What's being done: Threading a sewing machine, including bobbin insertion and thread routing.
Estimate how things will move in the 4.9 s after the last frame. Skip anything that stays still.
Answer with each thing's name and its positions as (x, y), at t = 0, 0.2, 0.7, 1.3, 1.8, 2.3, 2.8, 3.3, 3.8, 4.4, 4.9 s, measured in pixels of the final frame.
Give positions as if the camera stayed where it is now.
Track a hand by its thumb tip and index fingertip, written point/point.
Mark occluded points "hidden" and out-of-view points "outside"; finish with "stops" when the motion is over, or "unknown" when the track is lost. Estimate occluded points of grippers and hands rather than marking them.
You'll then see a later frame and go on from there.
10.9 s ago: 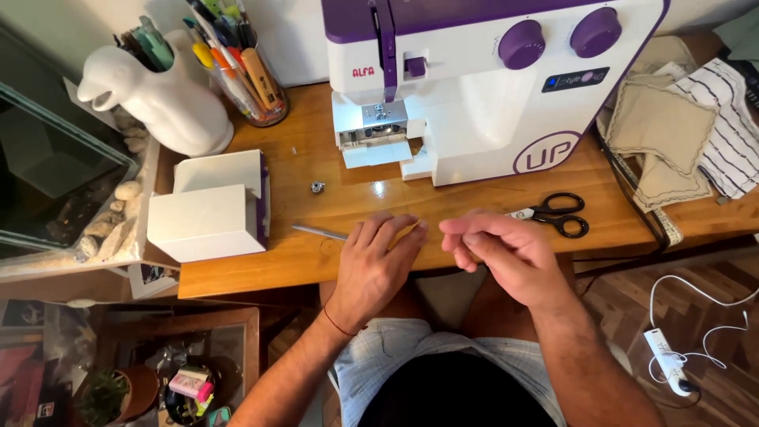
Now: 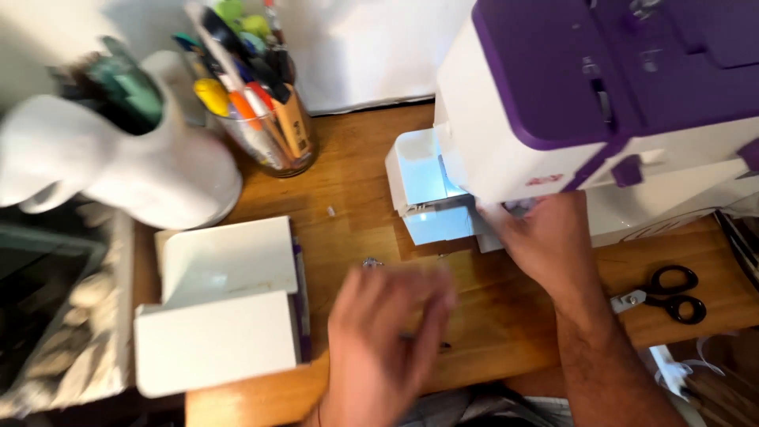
left hand: (413, 288)/(415, 280) (438, 206)/(434, 196) (442, 177)/(435, 178) (448, 180)/(435, 184) (448, 177)/(438, 183) (445, 177)/(436, 182) (441, 175)/(434, 178) (442, 176)/(438, 177) (446, 173)/(440, 172) (453, 172)/(437, 170) (451, 173)/(433, 164)
right hand: (480, 199)/(488, 161) (480, 189)/(486, 198) (486, 188)/(491, 212) (476, 188)/(491, 199) (485, 184)/(494, 201) (484, 181)/(486, 195) (490, 180)/(480, 172) (494, 184)/(485, 178) (497, 183)/(484, 180) (499, 186)/(488, 192) (498, 187)/(485, 179)

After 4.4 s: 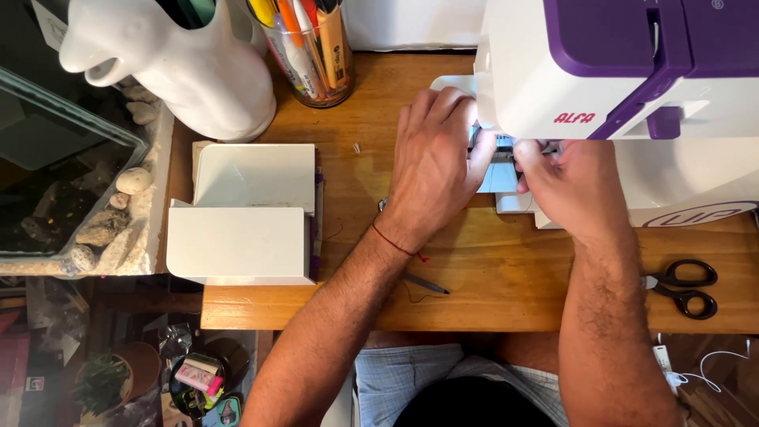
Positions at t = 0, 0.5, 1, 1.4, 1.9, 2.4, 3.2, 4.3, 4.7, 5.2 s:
thin dark sewing thread: (499, 154) (506, 147) (498, 159) (510, 151) (510, 149) (502, 154) (513, 148) (502, 161) (508, 178) (501, 177)
left hand: (489, 127)/(474, 124) (487, 128)/(471, 118) (486, 127)/(475, 126) (490, 129)/(472, 121) (488, 131)/(471, 122) (480, 139)/(471, 143) (505, 125)/(475, 125) (472, 169)/(471, 168) (464, 171)/(467, 174) (443, 161)/(446, 166)
right hand: (534, 149)/(522, 153) (533, 149)/(521, 141) (534, 151)/(523, 128) (535, 152)/(522, 137) (537, 150)/(525, 146) (535, 143)/(517, 150) (534, 145)/(518, 144) (543, 163)/(538, 150) (568, 201)/(559, 169) (569, 191)/(564, 166)

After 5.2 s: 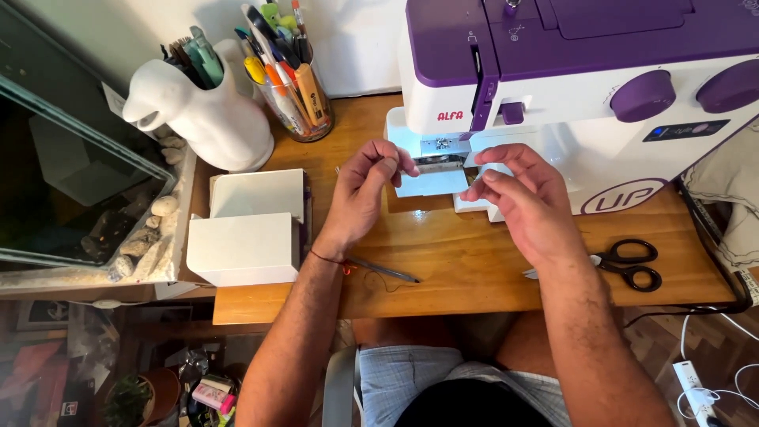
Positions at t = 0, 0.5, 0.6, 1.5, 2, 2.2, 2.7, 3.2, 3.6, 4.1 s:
thin dark sewing thread: (439, 171) (468, 183) (468, 186) (443, 184) (441, 187) (441, 188) (447, 195) (444, 169) (441, 154) (441, 157)
left hand: (394, 164)/(397, 167) (448, 187)/(451, 185) (453, 191)/(454, 189) (439, 189)/(442, 188) (437, 188)/(439, 190) (437, 189)/(439, 190) (443, 196)/(446, 193) (432, 183)/(443, 176) (430, 166)/(441, 166) (428, 164)/(437, 168)
right hand: (489, 175)/(485, 158) (490, 175)/(487, 169) (493, 174)/(490, 169) (454, 185)/(461, 177) (451, 190)/(463, 184) (450, 182)/(456, 174) (451, 194)/(451, 195) (459, 230)/(459, 235) (466, 264)/(467, 268) (479, 295)/(482, 298)

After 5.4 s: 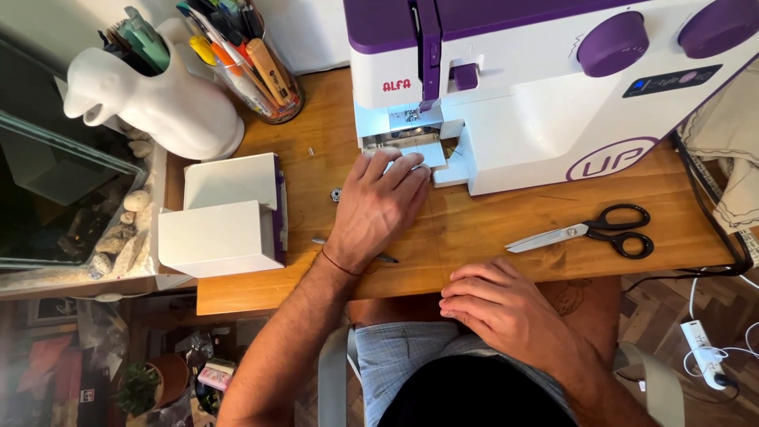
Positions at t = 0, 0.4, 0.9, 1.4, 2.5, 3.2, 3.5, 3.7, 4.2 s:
thin dark sewing thread: (413, 140) (402, 133) (371, 106) (393, 136) (368, 104) (376, 129) (372, 108) (373, 104) hidden
left hand: (428, 172)/(423, 172) (394, 151)/(397, 157) (350, 80)/(353, 72) (363, 146)/(369, 148) (343, 66)/(345, 61) (351, 131)/(359, 126) (339, 77)/(344, 71) (339, 48)/(345, 45) (339, 65)/(337, 62)
right hand: (445, 311)/(441, 304) (439, 314)/(433, 306) (422, 318)/(419, 309) (444, 278)/(442, 262) (421, 161)/(405, 137) (419, 156)/(403, 134) (415, 157)/(401, 127) (416, 157)/(401, 121) (415, 158)/(405, 136)

